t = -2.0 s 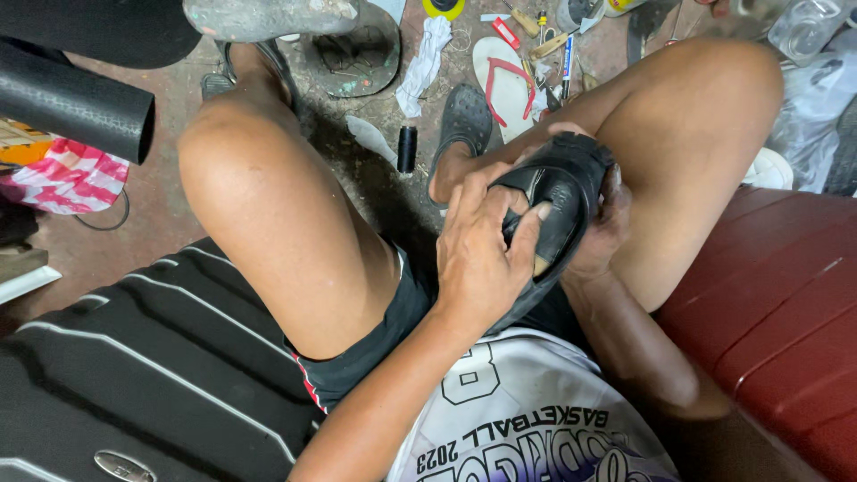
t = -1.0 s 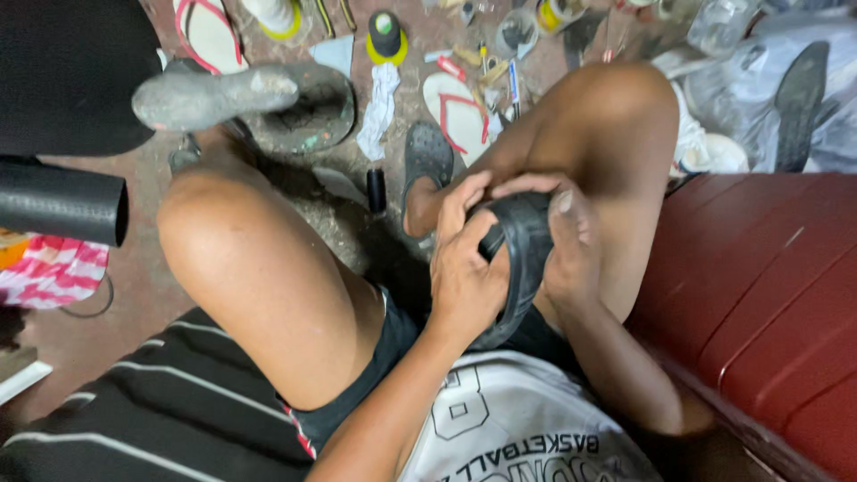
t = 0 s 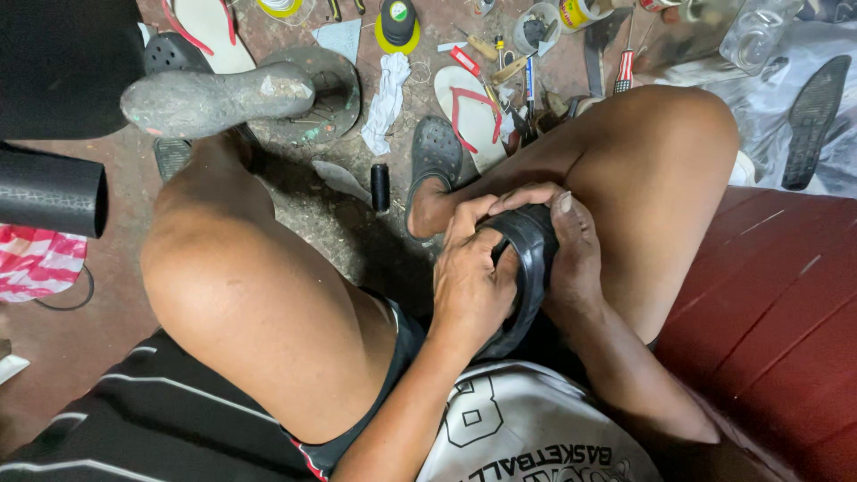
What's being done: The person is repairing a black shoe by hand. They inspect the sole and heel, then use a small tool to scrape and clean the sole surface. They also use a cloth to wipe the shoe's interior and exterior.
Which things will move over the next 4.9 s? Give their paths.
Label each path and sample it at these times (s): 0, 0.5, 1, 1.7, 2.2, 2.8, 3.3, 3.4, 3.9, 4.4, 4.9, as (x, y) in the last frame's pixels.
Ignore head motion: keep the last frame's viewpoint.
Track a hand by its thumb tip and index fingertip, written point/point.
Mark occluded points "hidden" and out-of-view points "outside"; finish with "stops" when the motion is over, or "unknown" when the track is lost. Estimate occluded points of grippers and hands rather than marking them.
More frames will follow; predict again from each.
black leather shoe: (525, 268) (527, 264) (519, 271) (505, 289) (537, 266) (525, 263) (539, 265) (536, 262) (536, 270) (534, 278) (532, 293)
left hand: (514, 250)/(508, 234) (520, 266)/(510, 243) (519, 258)/(511, 243) (494, 274)/(497, 258) (519, 283)/(529, 257) (529, 293)/(534, 263) (539, 296)/(544, 280) (538, 295)/(542, 278) (536, 306)/(539, 289) (511, 309)/(521, 277) (513, 317)/(520, 299)
right hand: (565, 196)/(515, 207) (576, 200)/(514, 210) (569, 204)/(518, 211) (539, 225)/(495, 224) (586, 211)/(525, 223) (583, 196)/(521, 221) (591, 211)/(526, 225) (585, 208)/(524, 222) (576, 217)/(520, 226) (589, 209)/(526, 232) (575, 217)/(521, 236)

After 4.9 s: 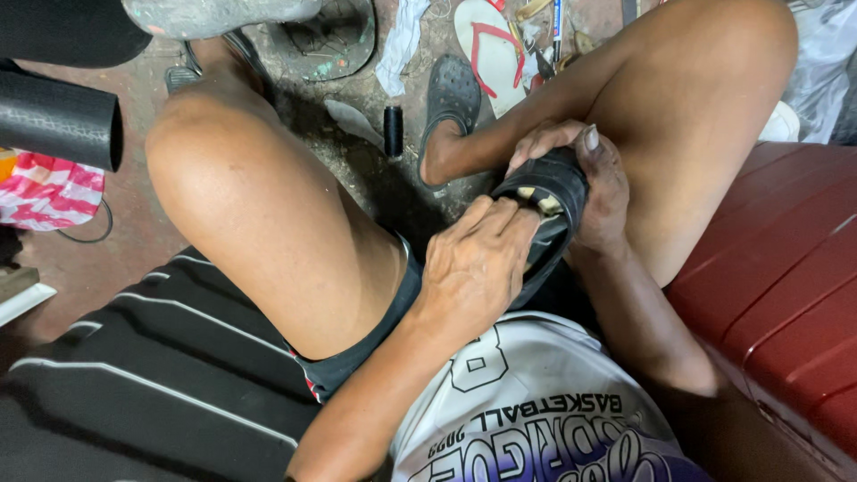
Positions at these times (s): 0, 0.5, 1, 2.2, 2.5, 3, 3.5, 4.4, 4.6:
left hand: (523, 241)/(531, 221) (550, 239)/(549, 222) (546, 255)/(550, 241) (511, 254)/(516, 221) (507, 245)/(513, 224) (512, 246)/(511, 236) (510, 243)/(502, 216) (522, 248)/(509, 217) (524, 242)/(510, 227)
right hand: (595, 133)/(536, 160) (596, 150)/(530, 172) (598, 159)/(532, 182) (585, 155)/(526, 169) (583, 146)/(529, 157) (577, 146)/(520, 167) (567, 139)/(518, 158) (580, 147)/(529, 163) (585, 149)/(529, 168)

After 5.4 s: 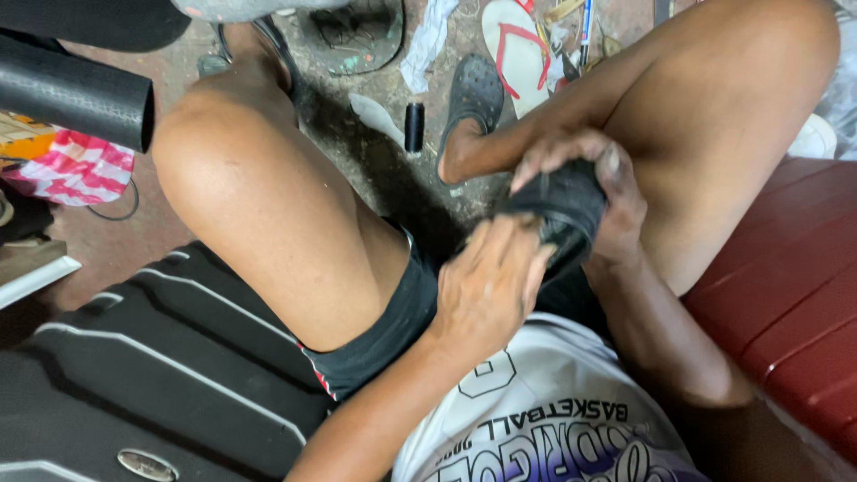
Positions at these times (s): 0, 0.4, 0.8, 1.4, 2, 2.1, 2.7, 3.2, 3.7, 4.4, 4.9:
black leather shoe: (554, 221) (521, 197) (509, 217) (510, 221) (507, 224) (503, 230) (502, 226) (508, 231) (507, 235) (493, 224) (486, 229)
left hand: (549, 249)/(535, 236) (524, 195)/(491, 197) (507, 198)/(482, 198) (508, 217)/(493, 208) (512, 236)/(481, 234) (511, 240)/(482, 235) (506, 234)/(481, 232) (492, 296)/(505, 279) (496, 302)/(509, 290) (496, 266)/(487, 224) (477, 290)/(499, 255)
right hand: (619, 152)/(548, 165) (534, 225)/(571, 126) (551, 207)/(543, 139) (542, 211)/(529, 142) (545, 227)/(534, 144) (541, 227)/(532, 147) (536, 217)/(524, 156) (548, 241)/(526, 179) (529, 229)/(514, 204) (510, 225)/(493, 186) (499, 222)/(491, 195)

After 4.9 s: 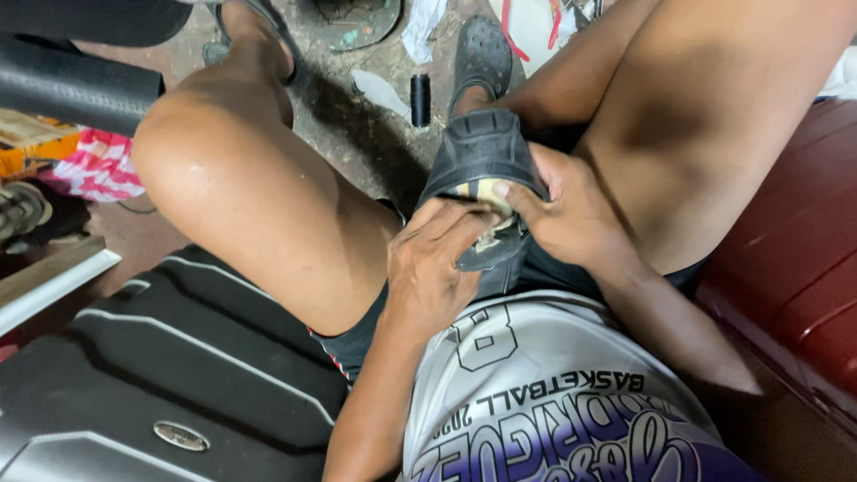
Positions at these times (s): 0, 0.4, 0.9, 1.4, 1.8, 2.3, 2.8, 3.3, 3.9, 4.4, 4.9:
black leather shoe: (485, 198) (486, 198) (481, 203) (477, 202) (472, 191) (475, 196) (477, 193) (472, 213) (501, 250) (492, 198) (469, 195)
left hand: (478, 258)/(496, 221) (474, 311)/(496, 276) (474, 252)/(469, 228) (481, 247)/(469, 240) (474, 278)/(486, 224) (484, 272)/(505, 234) (508, 262)/(493, 228) (505, 243)/(468, 256) (488, 338)/(514, 298) (477, 292)/(490, 240) (466, 192)/(464, 180)
right hand: (499, 191)/(489, 165) (505, 190)/(501, 167) (502, 207)/(488, 186) (494, 217)/(477, 208) (495, 202)/(488, 178) (501, 201)/(491, 185) (506, 207)/(496, 183) (508, 212)/(488, 196) (509, 238)/(524, 195) (511, 192)/(511, 155) (528, 167)/(491, 164)

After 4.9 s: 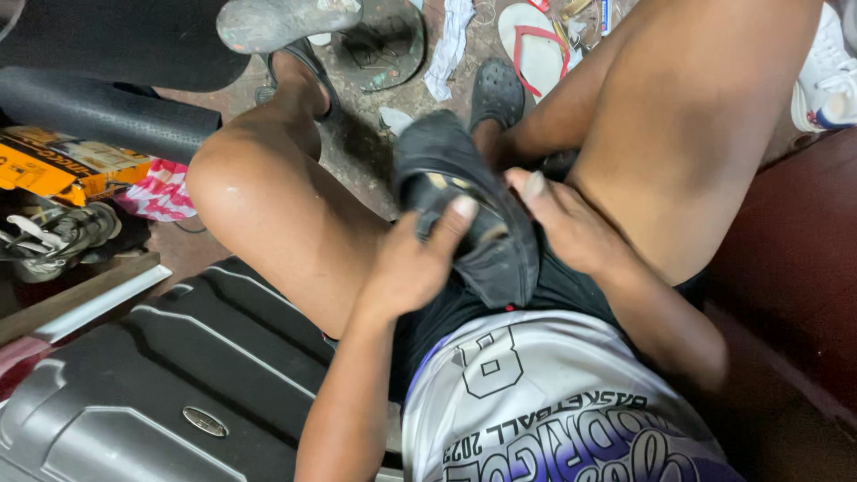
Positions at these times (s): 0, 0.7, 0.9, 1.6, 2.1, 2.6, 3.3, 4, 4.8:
black leather shoe: (469, 208) (445, 187) (446, 186) (448, 198) (452, 194) (456, 185) (461, 187) (454, 177) (454, 203)
left hand: (463, 205)/(464, 195) (436, 200)/(446, 170) (444, 217)/(454, 182) (463, 253)/(471, 218) (449, 242)/(456, 217) (460, 206)/(467, 186) (459, 196)/(471, 184) (467, 205)/(470, 180) (494, 247)/(511, 227)
right hand: (521, 180)/(490, 178) (535, 185)/(493, 213) (539, 186)/(493, 209) (542, 186)/(492, 190) (559, 170)/(498, 182) (564, 169)/(506, 176) (563, 174)/(511, 176) (558, 161)/(501, 180) (552, 190)/(504, 190)

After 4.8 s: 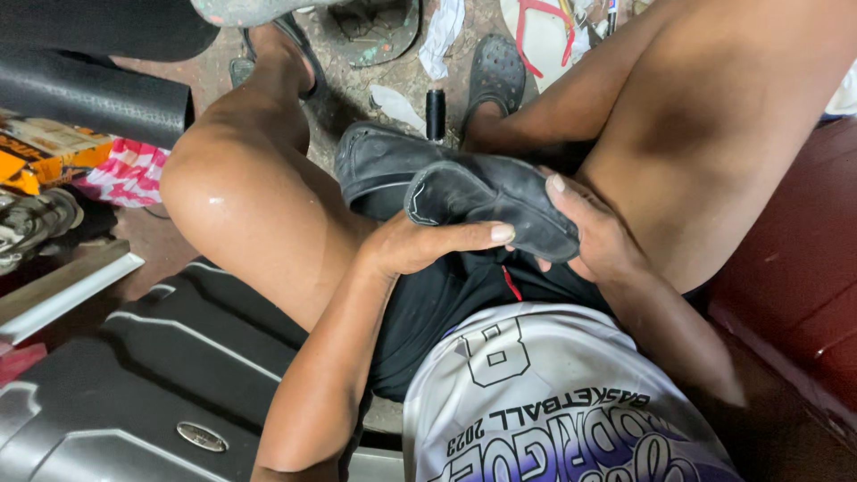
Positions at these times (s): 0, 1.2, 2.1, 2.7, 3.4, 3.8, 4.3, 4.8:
black leather shoe: (458, 187) (462, 171) (459, 182) (451, 178) (446, 161) (455, 180) (449, 152) (446, 165)
left hand: (502, 233)/(518, 213) (463, 207)/(470, 177) (471, 202)/(493, 194) (476, 200)/(494, 192) (474, 195)/(494, 182) (478, 209)/(504, 201) (455, 171)/(468, 165) (447, 208)/(443, 168)
right hand: (560, 175)/(507, 175) (572, 165)/(512, 163) (563, 190)/(526, 174) (567, 171)/(512, 171) (566, 166)/(515, 160) (567, 191)/(519, 176) (562, 150)/(508, 165) (567, 142)/(492, 167)

